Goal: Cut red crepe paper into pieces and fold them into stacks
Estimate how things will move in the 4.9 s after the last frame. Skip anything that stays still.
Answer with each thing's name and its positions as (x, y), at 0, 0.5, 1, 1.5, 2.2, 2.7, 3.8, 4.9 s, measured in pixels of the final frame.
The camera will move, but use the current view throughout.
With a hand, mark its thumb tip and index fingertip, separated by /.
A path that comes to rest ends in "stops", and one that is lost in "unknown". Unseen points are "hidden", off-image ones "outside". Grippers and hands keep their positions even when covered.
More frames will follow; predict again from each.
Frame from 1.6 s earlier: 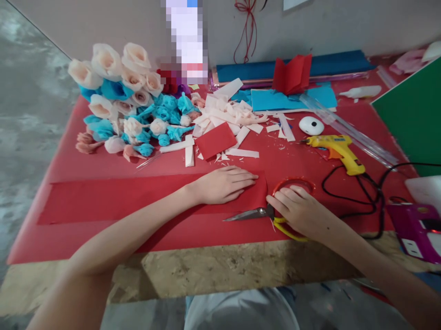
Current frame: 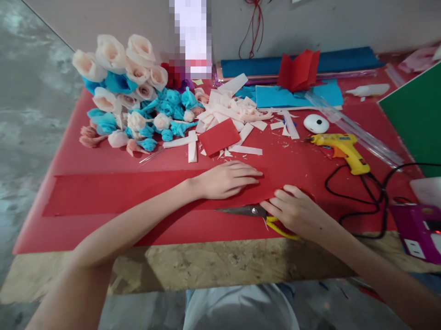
scissors with red and yellow handles: (263, 211) (291, 205) (284, 202) (275, 203) (267, 208) (262, 210) (250, 214) (272, 208)
long red crepe paper strip: (158, 189) (182, 190) (183, 189) (182, 188) (181, 188) (181, 188) (182, 190) (210, 197)
left hand: (244, 186)/(260, 183) (224, 193)/(237, 192) (224, 192)/(237, 192) (224, 193)/(237, 191) (224, 193)/(237, 191) (224, 194)/(237, 190) (224, 193)/(238, 191) (206, 195)/(222, 194)
right hand: (271, 205)/(264, 204) (304, 198)/(288, 196) (303, 198)/(287, 193) (284, 196)/(275, 196) (279, 203)/(266, 194) (273, 202)/(264, 199) (261, 205)/(253, 204) (288, 202)/(269, 194)

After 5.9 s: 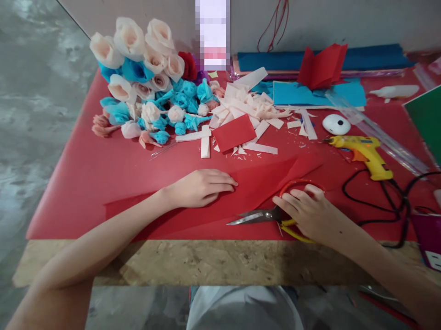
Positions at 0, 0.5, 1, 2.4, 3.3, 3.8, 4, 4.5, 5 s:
scissors with red and yellow handles: (276, 214) (267, 211) (263, 215) (291, 216) (299, 221) (281, 214) (281, 214) (279, 215) (263, 216)
long red crepe paper strip: (222, 196) (221, 196) (221, 196) (241, 193) stops
left hand: (221, 191)/(234, 191) (220, 191)/(236, 192) (219, 193)/(235, 192) (220, 197)/(236, 202) (219, 197)/(234, 200) (219, 197)/(234, 200) (220, 196)/(233, 199) (219, 197)/(234, 199) (219, 195)/(236, 190)
right hand: (291, 209)/(275, 200) (277, 202)/(266, 201) (277, 210)/(262, 201) (303, 211)/(285, 203) (317, 216)/(294, 201) (291, 213)/(278, 194) (292, 212)/(278, 194) (291, 213)/(278, 195) (274, 207)/(259, 198)

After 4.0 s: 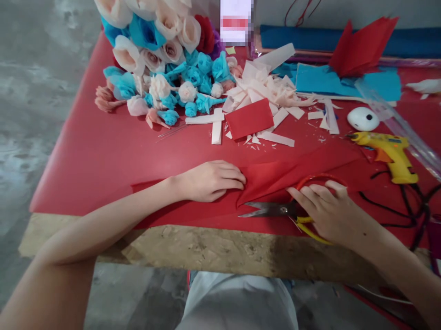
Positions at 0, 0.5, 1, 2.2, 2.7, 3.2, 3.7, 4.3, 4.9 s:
scissors with red and yellow handles: (291, 210) (289, 211) (272, 210) (264, 212) (261, 214) (246, 212) (249, 217) (235, 218) (229, 219)
left hand: (229, 186)/(243, 190) (229, 186)/(244, 190) (228, 184)/(247, 181) (229, 186)/(245, 186) stops
right hand: (304, 209)/(290, 189) (302, 210)/(290, 190) (285, 202)/(269, 191) (279, 204)/(265, 194) (276, 204)/(265, 202) (261, 203)/(252, 198) (264, 210)/(255, 205) (249, 210)/(241, 205) (242, 213)/(235, 209)

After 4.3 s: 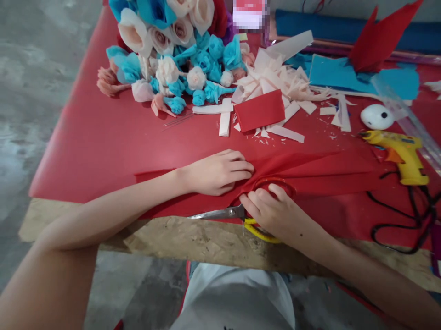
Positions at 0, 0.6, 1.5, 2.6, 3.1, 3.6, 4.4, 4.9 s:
scissors with red and yellow handles: (240, 212) (234, 213) (238, 213) (243, 214) (231, 210) (230, 211) (220, 214) (224, 213)
long red crepe paper strip: (259, 174) (259, 175) (269, 177) stops
left hand: (237, 180)/(250, 179) (239, 181)/(249, 179) (234, 174)/(253, 186) (207, 183)/(222, 183) stops
right hand: (255, 204)/(246, 199) (248, 208)/(241, 203) (248, 206)/(241, 201) (261, 210)/(247, 198) (240, 202)/(231, 193) (243, 205)/(234, 200) (232, 205)/(226, 201) (239, 208)/(233, 203)

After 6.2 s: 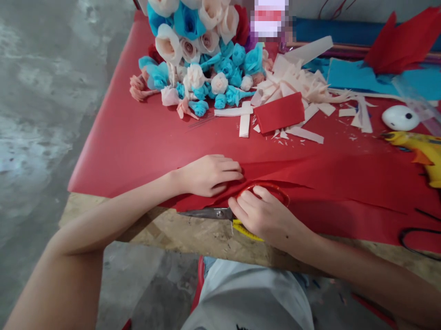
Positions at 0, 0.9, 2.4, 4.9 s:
scissors with red and yellow handles: (229, 214) (230, 231) (303, 139) (303, 139)
long red crepe paper strip: (292, 178) (292, 179) (281, 180) (351, 173)
left hand: (229, 182)/(242, 180) (228, 181)/(242, 182) (174, 188)/(182, 184) (232, 170)/(236, 163)
right hand: (241, 207)/(236, 204) (246, 220)/(238, 217) (357, 190)/(348, 176) unknown

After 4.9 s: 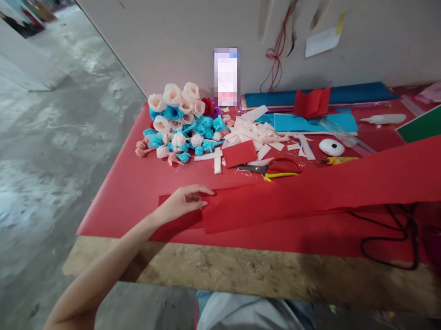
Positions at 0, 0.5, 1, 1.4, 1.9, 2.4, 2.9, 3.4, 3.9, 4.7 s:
long red crepe paper strip: (293, 194) (267, 211) (246, 216) (245, 216) (246, 216) (246, 216) (247, 217) (247, 217) (247, 216) (243, 217)
left hand: (207, 202)/(212, 195) (214, 204)/(231, 210) (219, 226)/(229, 219) (215, 221)/(228, 219) (216, 220)/(228, 219) (215, 221)/(227, 220) (215, 222)/(227, 221) (215, 222)/(226, 221) (215, 222)/(226, 221) (220, 227)/(232, 221)

